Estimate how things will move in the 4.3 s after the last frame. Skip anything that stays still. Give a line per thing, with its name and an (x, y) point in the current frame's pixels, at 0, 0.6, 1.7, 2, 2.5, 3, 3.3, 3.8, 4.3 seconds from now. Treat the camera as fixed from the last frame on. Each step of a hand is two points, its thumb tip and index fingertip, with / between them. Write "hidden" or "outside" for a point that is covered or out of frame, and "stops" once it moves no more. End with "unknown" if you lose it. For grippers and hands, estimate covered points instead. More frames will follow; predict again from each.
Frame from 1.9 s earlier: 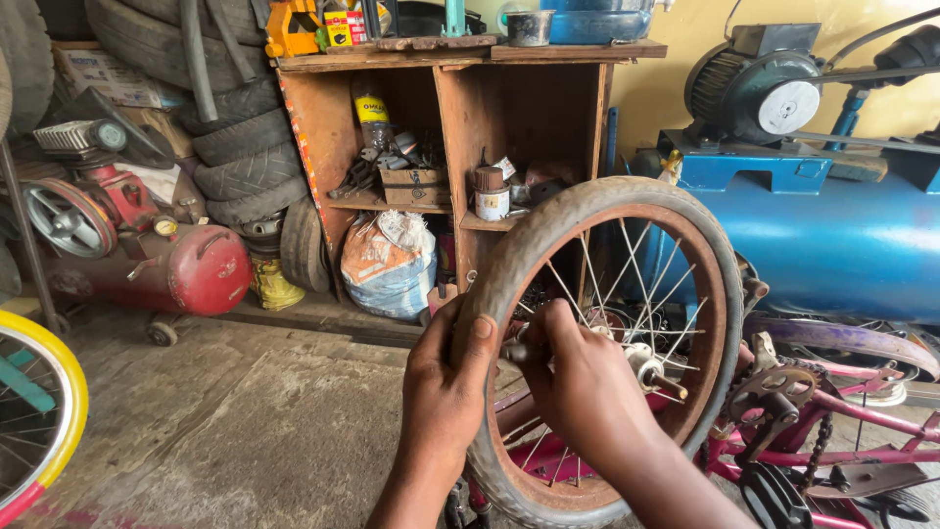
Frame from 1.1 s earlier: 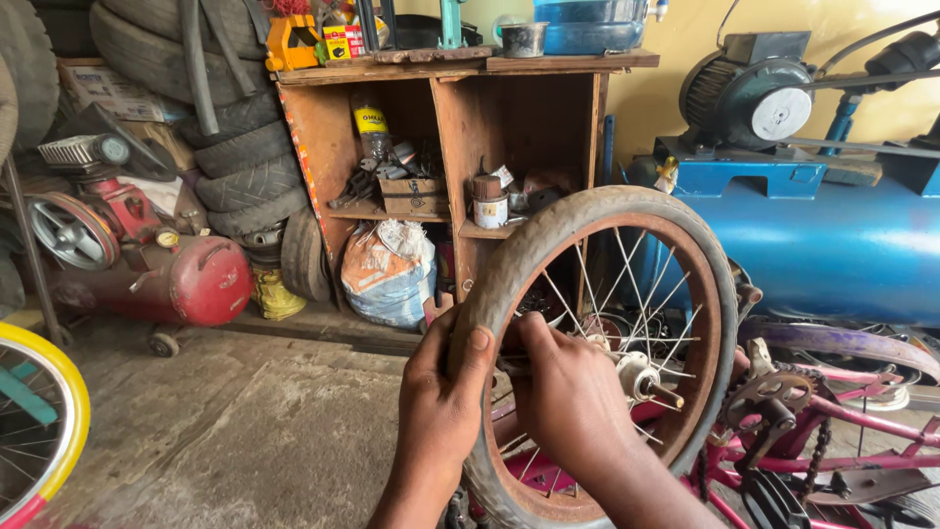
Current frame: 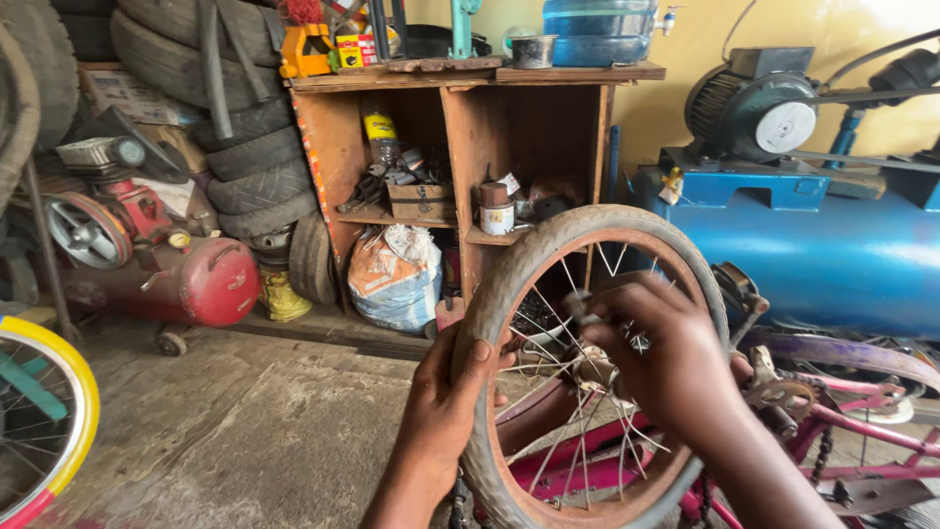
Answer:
small round metal spoke wrench: (579, 307) (526, 333) (539, 339) (542, 336) (535, 336) (536, 335) (536, 335) (535, 336) (525, 346)
left hand: (484, 344)/(489, 318) (490, 342)/(494, 320) (507, 352)/(508, 326) (504, 352)/(505, 327) (511, 336)/(480, 288) (503, 270)/(350, 127) (518, 231)/(342, 52) (531, 322)/(379, 195) (522, 371)/(503, 325)
right hand: (581, 330)/(590, 311) (524, 359)/(535, 342) (516, 343)/(552, 266) (544, 332)/(539, 340) (521, 358)/(539, 315) (513, 352)/(534, 317) (513, 348)/(537, 316) (511, 352)/(535, 319) (517, 367)/(511, 316)

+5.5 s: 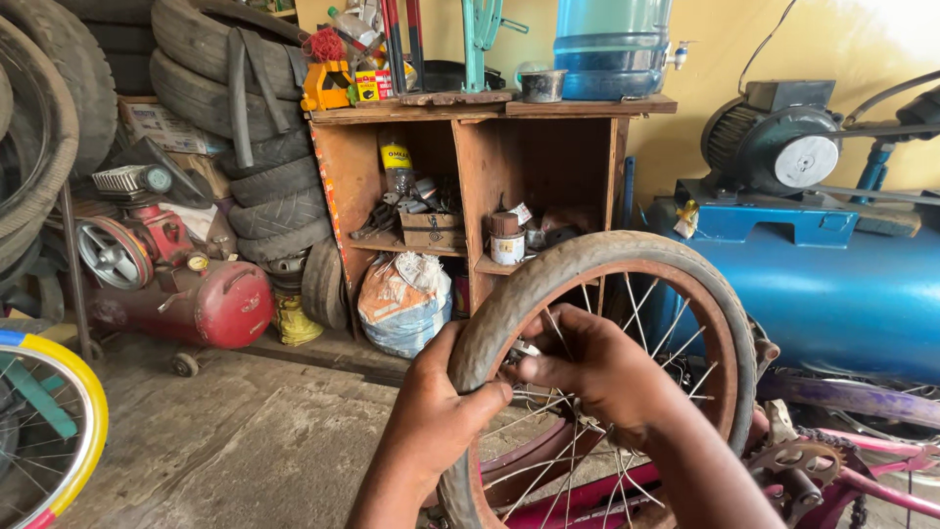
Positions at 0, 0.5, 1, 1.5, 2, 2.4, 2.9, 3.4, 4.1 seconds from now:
small round metal spoke wrench: (524, 350) (513, 357) (517, 356) (516, 355) (518, 352) (513, 360) stops
left hand: (504, 390)/(498, 344) (497, 394)/(489, 346) (499, 395)/(490, 347) (498, 395)/(490, 349) (500, 390)/(491, 343) (504, 394)/(497, 345) (501, 392)/(492, 363) (504, 390)/(496, 359) (505, 389)/(496, 357)
right hand: (518, 369)/(520, 344) (507, 374)/(518, 322) (536, 349)/(532, 342) (505, 375)/(509, 335) (502, 373)/(506, 332) (525, 353)/(528, 346) (525, 355)/(529, 342) (528, 341)/(518, 349) (521, 359)/(527, 346)

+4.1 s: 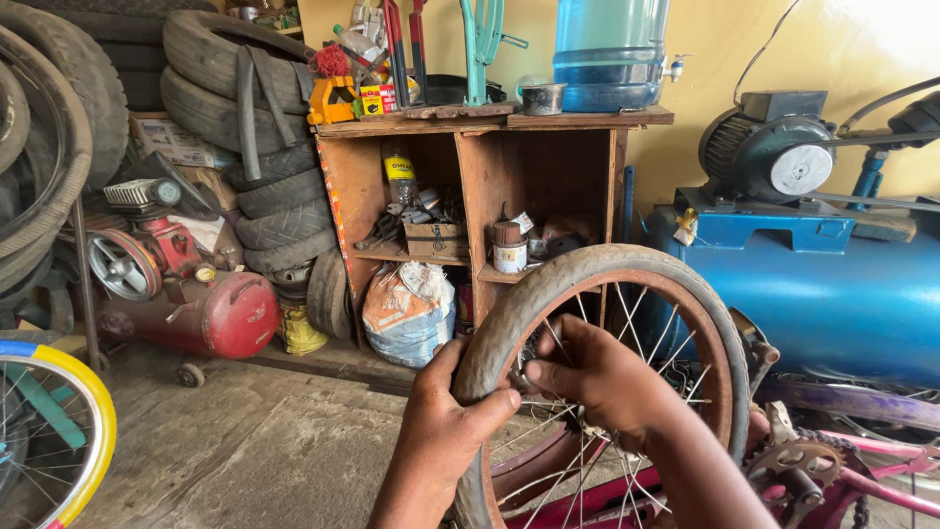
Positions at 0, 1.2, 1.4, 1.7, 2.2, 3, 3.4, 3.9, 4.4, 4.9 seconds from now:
small round metal spoke wrench: (521, 375) (532, 360) (524, 370) (533, 361) (518, 374) (528, 370) (529, 368) (555, 343) (561, 341) (552, 350)
left hand: (512, 396)/(503, 365) (518, 402)/(507, 358) (514, 404)/(504, 357) (515, 404)/(506, 362) (509, 399)/(505, 356) (515, 407)/(503, 362) (511, 402)/(503, 360) (526, 397)/(506, 374) (528, 402)/(508, 366) (524, 368)/(494, 379)
right hand: (526, 366)/(532, 354) (525, 376)/(536, 360) (529, 379)/(540, 377) (511, 385)/(530, 339) (517, 376)/(516, 363) (547, 373)/(544, 361) (543, 378)/(551, 368) (559, 366)/(575, 365) (539, 362)/(571, 336) (533, 372)/(548, 315)

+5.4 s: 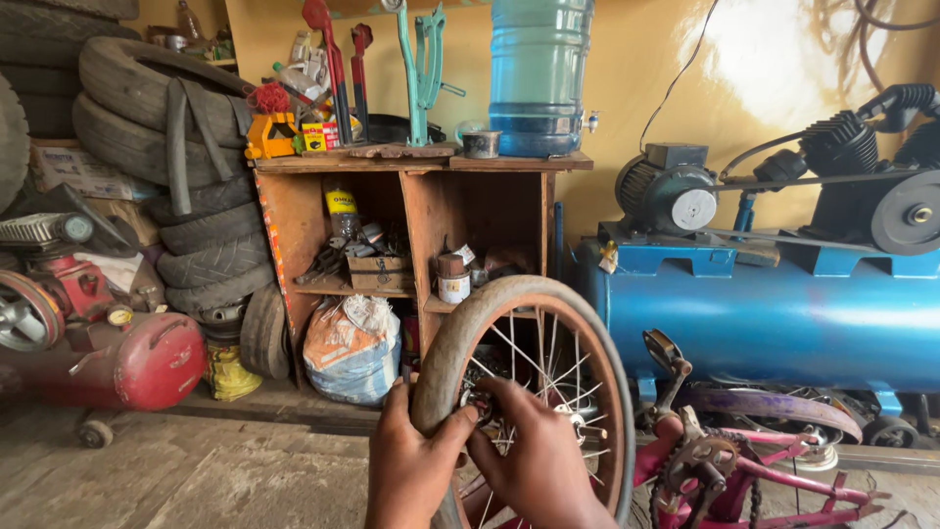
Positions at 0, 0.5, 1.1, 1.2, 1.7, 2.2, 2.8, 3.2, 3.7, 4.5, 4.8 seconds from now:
small bicycle wheel with rusty rim: (524, 429) (526, 435) (530, 437) (530, 436) (547, 433) (539, 431) (530, 442) (532, 444) (550, 441) (547, 424) (547, 431)
small round metal spoke wrench: (477, 403) (507, 377) (490, 384) (489, 382) (515, 389) (507, 373) (525, 347) (511, 363) (540, 368) (507, 377) (499, 382)
left hand: (472, 401)/(437, 384) (465, 388)/(452, 393) (468, 387)/(465, 388) (469, 388)/(463, 390) (501, 401)/(475, 395) (489, 392)/(468, 386) (485, 395)/(457, 397) (492, 400)/(464, 394) (510, 416)/(476, 390) (492, 421)/(457, 397) (486, 417)/(456, 404)
right hand: (477, 429)/(485, 380) (500, 406)/(516, 391) (499, 381)/(480, 366) (499, 383)/(487, 367) (497, 396)/(495, 374) (493, 388)/(499, 367) (518, 370)/(530, 360) (502, 378)/(532, 362) (515, 376)/(517, 353) (505, 378)/(513, 354) (504, 379)/(505, 360)

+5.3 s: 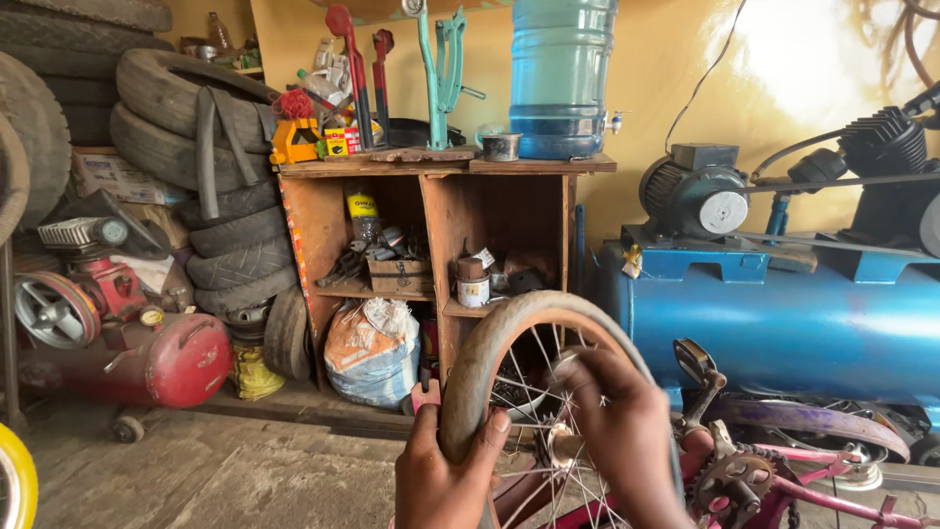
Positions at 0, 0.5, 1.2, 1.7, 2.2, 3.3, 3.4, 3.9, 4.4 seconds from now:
small bicycle wheel with rusty rim: (560, 442) (567, 467) (570, 476) (567, 473) (567, 478) stops
small round metal spoke wrench: (568, 361) (541, 390) (529, 395) (529, 387) (517, 401) (527, 398) (524, 402) (515, 411) (522, 406)
left hand: (504, 412)/(472, 419) (511, 417)/(487, 414) (513, 415)/(487, 419) (510, 412)/(484, 415) (509, 419)/(487, 421) (511, 426)/(492, 418) (508, 428)/(492, 420) (503, 441)/(483, 433) (499, 439)/(475, 442)
right hand: (566, 374)/(567, 363) (549, 388)/(557, 378) (535, 393)/(537, 379) (528, 400)/(532, 384) (525, 395)/(522, 388) (542, 402)/(529, 395) (541, 404)/(524, 389) (525, 425)/(506, 396) (528, 408)/(528, 408)

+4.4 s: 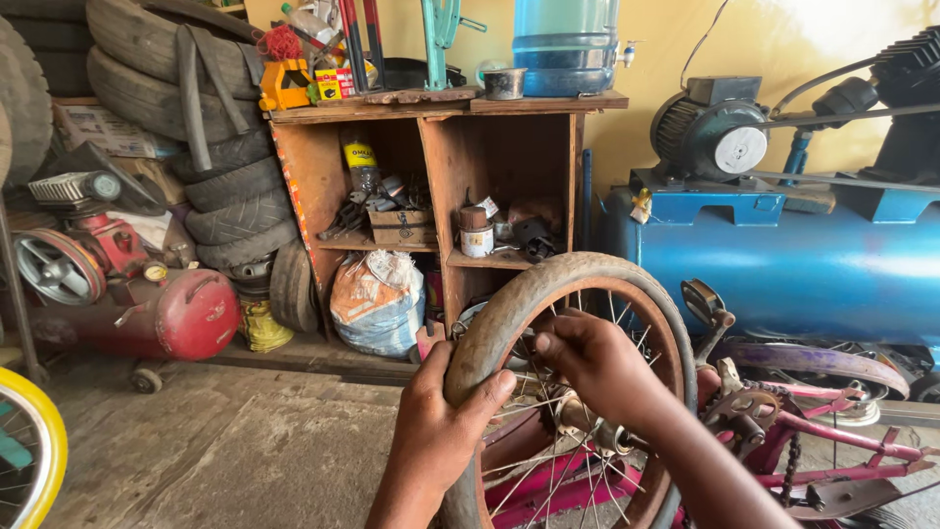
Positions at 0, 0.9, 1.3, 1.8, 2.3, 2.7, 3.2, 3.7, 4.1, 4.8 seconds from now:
small bicycle wheel with rusty rim: (570, 413) (573, 414) (573, 414) (579, 414) (583, 414) (601, 365) (584, 364) (583, 369) stops
small round metal spoke wrench: (529, 344) (567, 311) (557, 316) (570, 316) (621, 310) (670, 287) (592, 320) (544, 353) (518, 353) (509, 361)
left hand: (506, 373)/(482, 378) (514, 371)/(488, 374) (516, 372)/(491, 373) (527, 377)/(496, 369) (541, 364)/(513, 362) (569, 389)/(525, 357) (513, 360)/(487, 336) (492, 354)/(481, 337) (493, 355)/(480, 341) (482, 348)/(480, 336)
right hand: (536, 345)/(535, 346) (557, 327)/(568, 337) (563, 324)/(556, 313) (556, 323)/(568, 330) (631, 315)/(640, 314) (679, 287)/(657, 292) (594, 321)/(603, 312) (551, 348)/(552, 333) (533, 338)/(533, 330) (518, 357)/(505, 346)

